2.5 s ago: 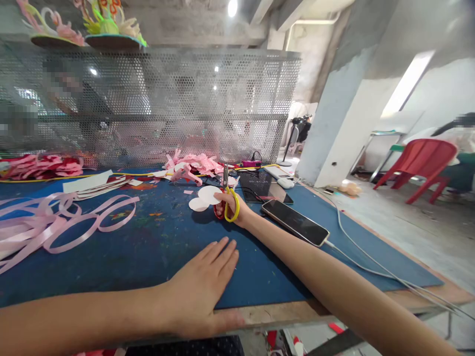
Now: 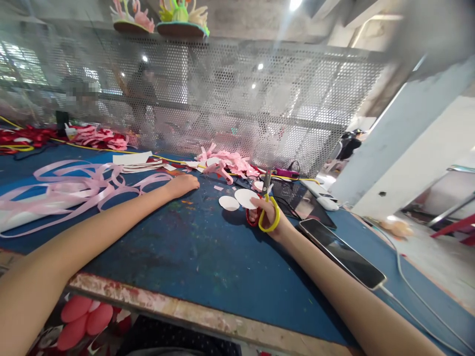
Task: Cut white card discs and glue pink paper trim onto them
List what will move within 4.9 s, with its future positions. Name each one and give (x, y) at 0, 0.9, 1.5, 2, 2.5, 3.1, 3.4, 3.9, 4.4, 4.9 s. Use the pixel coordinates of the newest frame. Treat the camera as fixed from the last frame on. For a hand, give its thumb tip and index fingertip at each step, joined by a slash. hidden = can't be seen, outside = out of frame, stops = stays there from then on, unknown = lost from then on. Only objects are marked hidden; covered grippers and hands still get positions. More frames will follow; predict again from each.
scissors with yellow and red handles: (267, 206) (267, 206) (266, 205) (266, 206) (266, 206) (265, 206) (266, 206) (277, 203) (380, 274) (333, 256)
white card disc: (247, 199) (246, 199) (246, 199) (245, 200) (246, 200) (244, 200) (245, 200) (257, 204) (351, 269) (306, 239)
right hand: (250, 199)/(256, 208) (248, 199)/(255, 208) (248, 199)/(255, 209) (248, 199)/(255, 207) (248, 199)/(256, 208) (247, 199)/(255, 209) (247, 199)/(255, 209) (261, 204)/(273, 209) (357, 269)/(375, 288) (313, 245)/(323, 251)

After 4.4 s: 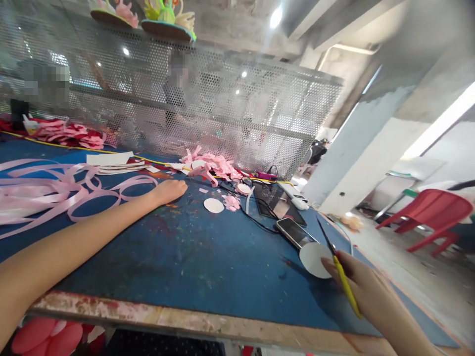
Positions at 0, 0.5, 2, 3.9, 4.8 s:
scissors with yellow and red handles: (337, 262) (302, 250) (267, 222) (266, 219) (268, 218)
white card disc: (316, 260) (282, 237) (253, 213) stops
left hand: (179, 187)/(181, 191) (181, 189)/(182, 191) (193, 240)/(204, 218) (215, 290)/(233, 245) unknown
right hand: (320, 260)/(333, 274) (287, 241)/(295, 246) (253, 212)/(255, 219) stops

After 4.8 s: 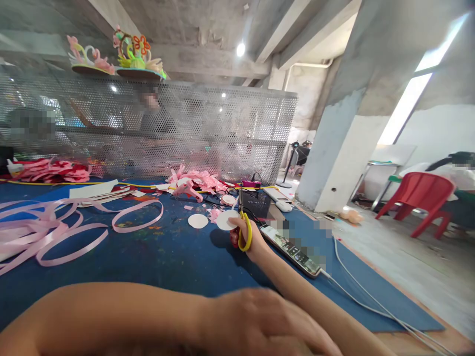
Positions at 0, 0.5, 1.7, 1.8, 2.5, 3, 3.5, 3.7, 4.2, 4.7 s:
scissors with yellow and red handles: (243, 223) (229, 229) (220, 232) (219, 234) (216, 238) (215, 236) (218, 243) (216, 244) (217, 241) (222, 243)
white card disc: (229, 221) (216, 226) (189, 214) (192, 216) (195, 217) (193, 216) (195, 223) (194, 223) (191, 222) (197, 228)
right hand: (229, 218)/(233, 227) (215, 230)/(223, 232) (213, 230)/(227, 230) (211, 234)/(225, 233) (208, 240)/(223, 241) (206, 237)/(225, 242) (206, 243)/(224, 244) (206, 243)/(225, 244) (207, 240)/(228, 245) (205, 245)/(227, 243)

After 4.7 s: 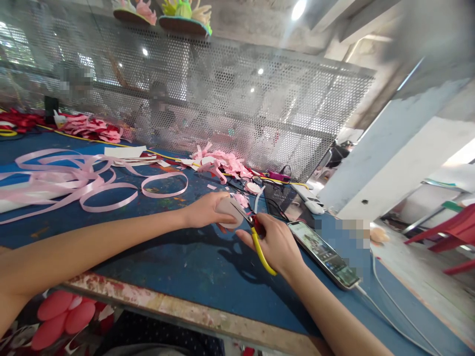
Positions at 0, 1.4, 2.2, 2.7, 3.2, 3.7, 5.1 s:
left hand: (239, 223)/(234, 213) (243, 211)/(236, 203) (241, 214)/(234, 207) (241, 222)/(238, 213) (242, 211)/(236, 204) (245, 216)/(243, 217) (234, 226)/(232, 226)
right hand: (235, 230)/(258, 234) (238, 225)/(257, 236) (239, 224)/(261, 241) (237, 226)/(258, 240) (240, 220)/(264, 239) (238, 227)/(253, 240) (234, 233)/(257, 243)

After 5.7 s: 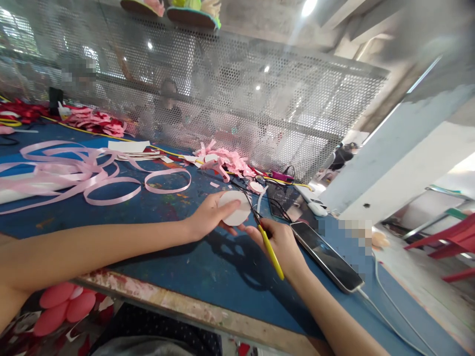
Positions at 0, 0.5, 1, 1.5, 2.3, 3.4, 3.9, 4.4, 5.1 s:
white card disc: (234, 208) (236, 216) (234, 211) (233, 218) (234, 213) (234, 216) (232, 219) (229, 219) (235, 213)
left hand: (244, 201)/(244, 203) (248, 212)/(242, 215) (245, 210)/(240, 214) (242, 221)/(240, 222) (252, 215)/(245, 223) (244, 225)/(237, 231) (240, 230)/(233, 234) (237, 231)/(230, 233) (251, 224)/(245, 230)
right hand: (243, 224)/(267, 240) (244, 231)/(258, 241) (243, 230)/(266, 244) (239, 230)/(257, 241) (242, 226)/(251, 239) (238, 231)/(259, 244) (235, 233)/(259, 243) (236, 230)/(262, 245) (238, 229)/(251, 241)

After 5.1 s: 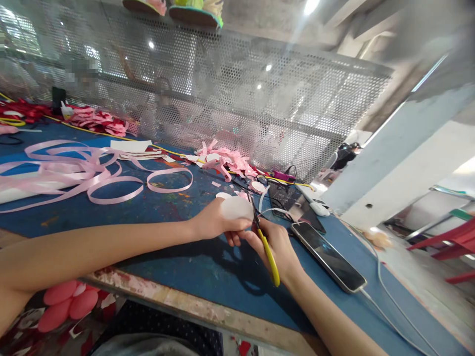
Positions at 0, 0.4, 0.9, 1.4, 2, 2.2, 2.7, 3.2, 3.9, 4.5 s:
left hand: (254, 224)/(248, 230) (252, 223)/(247, 230) (241, 232)/(239, 234) (249, 216)/(246, 219) (248, 214)/(238, 227) (246, 215)/(239, 224) (242, 226)/(231, 233) (239, 228)/(226, 233) (246, 220)/(234, 226) (250, 222)/(237, 233)
right hand: (241, 229)/(253, 241) (245, 227)/(263, 244) (240, 230)/(261, 241) (242, 224)/(263, 237) (241, 227)/(263, 241) (242, 227)/(265, 243) (236, 232)/(259, 242) (237, 233)/(262, 245) (244, 225)/(266, 244) (241, 229)/(259, 243)

